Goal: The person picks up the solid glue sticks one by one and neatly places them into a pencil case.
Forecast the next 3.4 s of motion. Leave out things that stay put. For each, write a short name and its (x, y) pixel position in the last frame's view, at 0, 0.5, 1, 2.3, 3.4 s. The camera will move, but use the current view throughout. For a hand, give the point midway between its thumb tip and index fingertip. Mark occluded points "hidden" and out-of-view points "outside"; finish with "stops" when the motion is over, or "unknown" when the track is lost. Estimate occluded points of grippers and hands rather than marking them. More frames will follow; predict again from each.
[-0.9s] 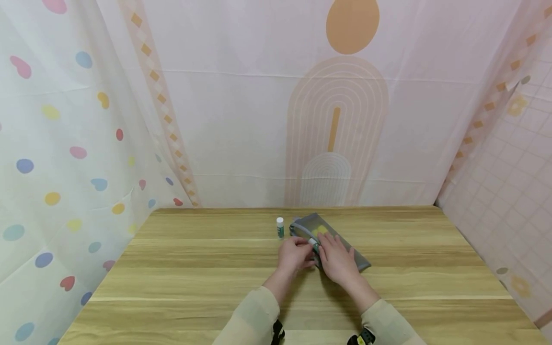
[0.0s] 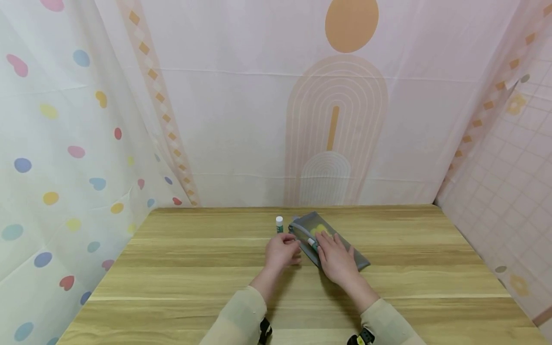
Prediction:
left hand: (285, 239) (278, 236) (271, 234) (264, 222) unknown

